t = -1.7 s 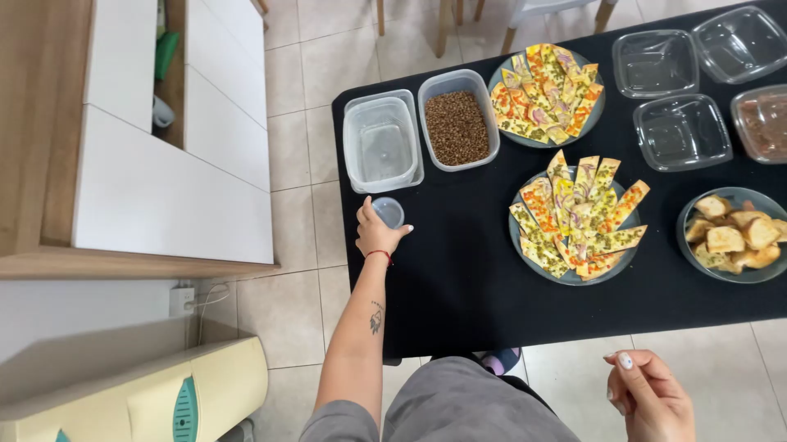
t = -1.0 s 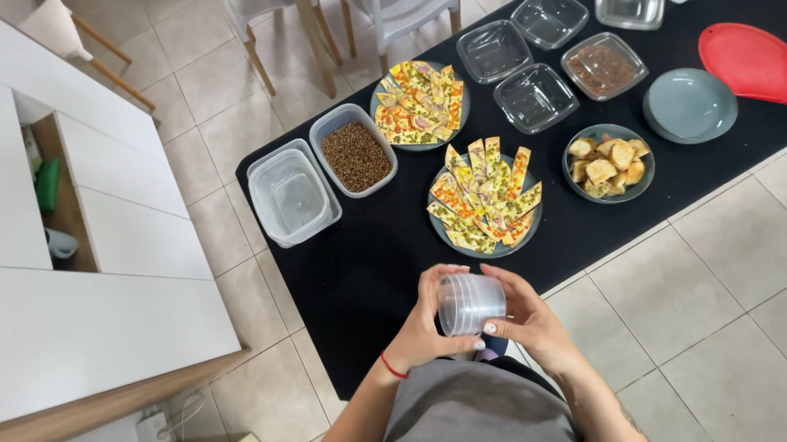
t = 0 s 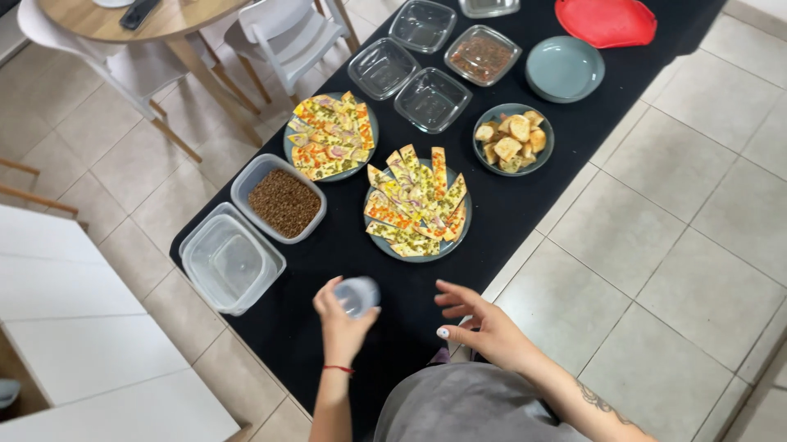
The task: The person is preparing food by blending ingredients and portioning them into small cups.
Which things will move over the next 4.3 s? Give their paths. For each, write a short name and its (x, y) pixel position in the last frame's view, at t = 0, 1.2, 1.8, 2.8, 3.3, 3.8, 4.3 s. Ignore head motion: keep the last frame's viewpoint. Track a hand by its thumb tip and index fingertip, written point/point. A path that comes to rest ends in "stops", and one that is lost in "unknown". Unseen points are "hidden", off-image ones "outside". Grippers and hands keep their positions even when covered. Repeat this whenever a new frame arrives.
stack of clear plastic cups: (355, 296) (335, 284) (323, 279) (617, 362) outside outside outside
left hand: (375, 309)/(337, 277) (413, 332)/(406, 292) (342, 296)/(318, 261) (538, 371)/(548, 298) outside/(717, 430) outside outside
right hand: (443, 335)/(442, 281) (456, 315)/(451, 314) (444, 321)/(439, 318) (538, 371)/(575, 310) outside outside outside

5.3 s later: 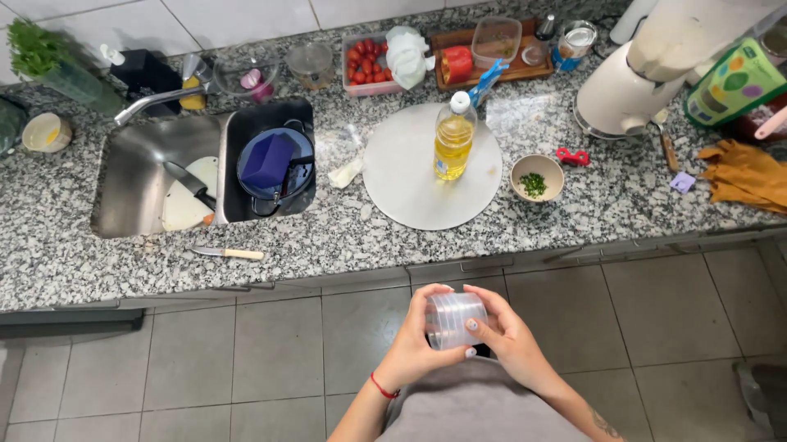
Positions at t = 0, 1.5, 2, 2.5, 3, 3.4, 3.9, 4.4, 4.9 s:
stack of clear plastic cups: (456, 319) (478, 316) (480, 317) (475, 316) (475, 314) (478, 313) (488, 308) (571, 270) (692, 211)
left hand: (471, 358)/(447, 295) (491, 349)/(473, 285) (491, 347)/(470, 283) (488, 353)/(468, 286) (488, 350)/(467, 284) (493, 351)/(470, 278) (497, 337)/(486, 276) (582, 292)/(574, 233) (719, 247)/(697, 160)
right hand: (470, 325)/(466, 293) (492, 319)/(488, 289) (494, 320)/(490, 291) (493, 319)/(488, 289) (491, 319)/(487, 289) (493, 315)/(488, 285) (503, 312)/(504, 284) (572, 292)/(588, 257) (686, 225)/(681, 199)

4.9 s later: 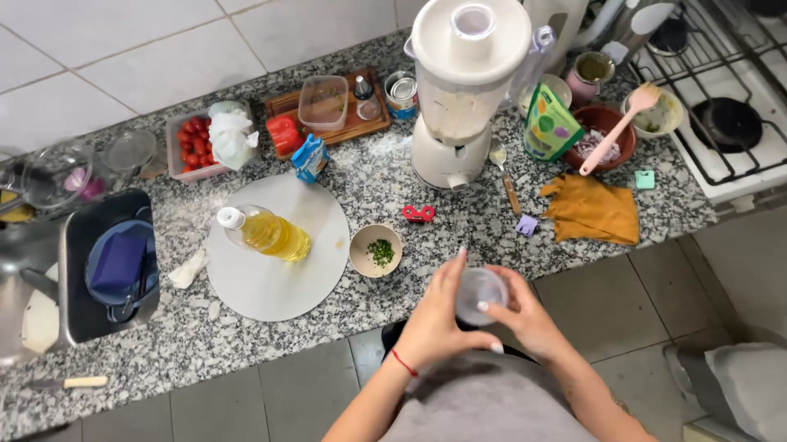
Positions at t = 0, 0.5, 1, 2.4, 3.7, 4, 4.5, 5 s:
stack of clear plastic cups: (480, 296) (517, 237) (487, 233) (489, 258) hidden hidden hidden hidden
single clear plastic cup: hidden hidden hidden (480, 229) outside outside outside outside
left hand: (494, 345)/(463, 251) (425, 206)/(431, 204) (443, 213)/(441, 206) (444, 215)/(439, 212) outside outside outside outside
right hand: (483, 307)/(488, 268) (531, 240)/(525, 225) (499, 234)/(497, 215) (475, 278)/(492, 223) (378, 397)/(342, 408) outside outside outside

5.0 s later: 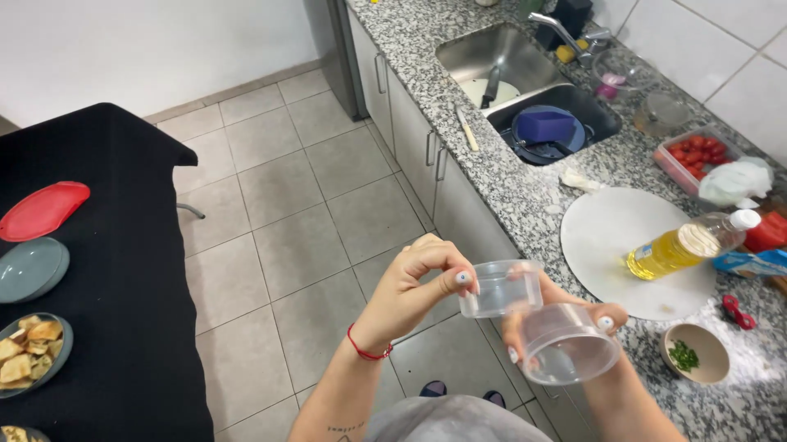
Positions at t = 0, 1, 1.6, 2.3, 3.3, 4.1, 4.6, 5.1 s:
single clear plastic cup: (502, 289) (644, 317) (657, 349) (566, 313) (646, 279) (658, 296) (631, 219) outside
single clear plastic cup: (568, 345) (662, 410) outside outside hidden hidden hidden hidden
left hand: (470, 274)/(468, 292) (426, 390)/(417, 382) (619, 304)/(637, 298) (548, 306)/(557, 284) (587, 289)/(559, 260) (659, 331)/(690, 247) (631, 237)/(638, 205) outside
right hand: (609, 319)/(511, 272) (743, 423)/(644, 354) outside/(687, 386) outside (658, 342)/(764, 277) (660, 273)/(679, 233) (667, 328)/(695, 290) outside

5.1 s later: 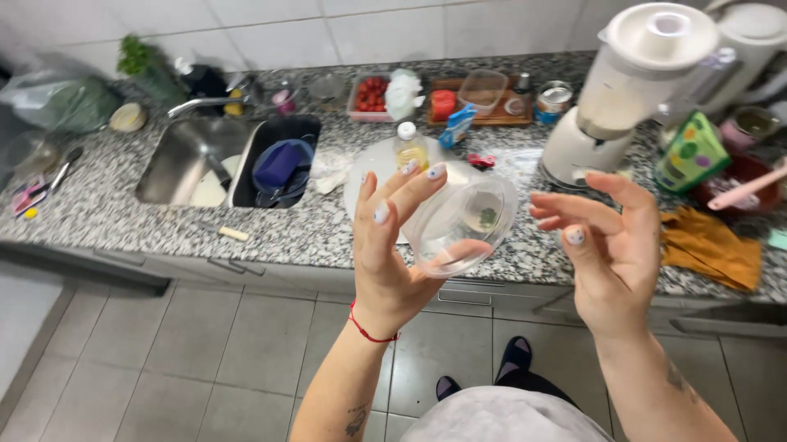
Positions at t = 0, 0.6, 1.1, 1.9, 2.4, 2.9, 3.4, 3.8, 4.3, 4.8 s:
single clear plastic cup: (461, 223) (713, 164) (779, 144) outside (773, 170) (768, 155) (761, 158) outside outside (776, 144)
left hand: (489, 249)/(388, 212) (752, 185)/outside outside outside outside (785, 165)/outside outside (663, 150)/(636, 190) (657, 151)/(635, 193) (611, 139)/(632, 102)
right hand: (567, 229)/(597, 181) (694, 257)/(764, 174) (733, 302)/(736, 313) outside outside outside outside outside outside outside/(783, 168)

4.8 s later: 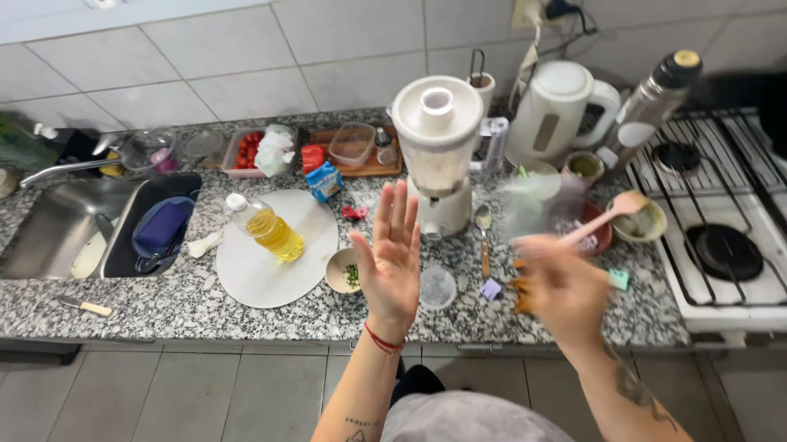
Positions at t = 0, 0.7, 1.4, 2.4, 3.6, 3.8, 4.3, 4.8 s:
single clear plastic cup: (541, 211) (499, 304) (453, 257) hidden (461, 238) stops
white paper towel sheet: hidden hidden hidden hidden (425, 119) (396, 112) (341, 165) (573, 277)
paper towel roll: (481, 91) (481, 91) (481, 91) (481, 91) (458, 88) (464, 97) stops
left hand: (347, 235)/(388, 187) (300, 257)/(326, 283) (327, 319)/(336, 344) (456, 113)/(477, 83) (398, 113)/(392, 109) (372, 103)/(366, 104) (319, 178)/(327, 172) (437, 254)/(436, 225)
right hand: (528, 252)/(517, 248) (517, 327)/(513, 319) (460, 271)/(468, 271) (470, 81)/(471, 79) (469, 77)/(472, 79) (470, 79)/(473, 80) (381, 220)/(425, 187) (585, 288)/(601, 285)

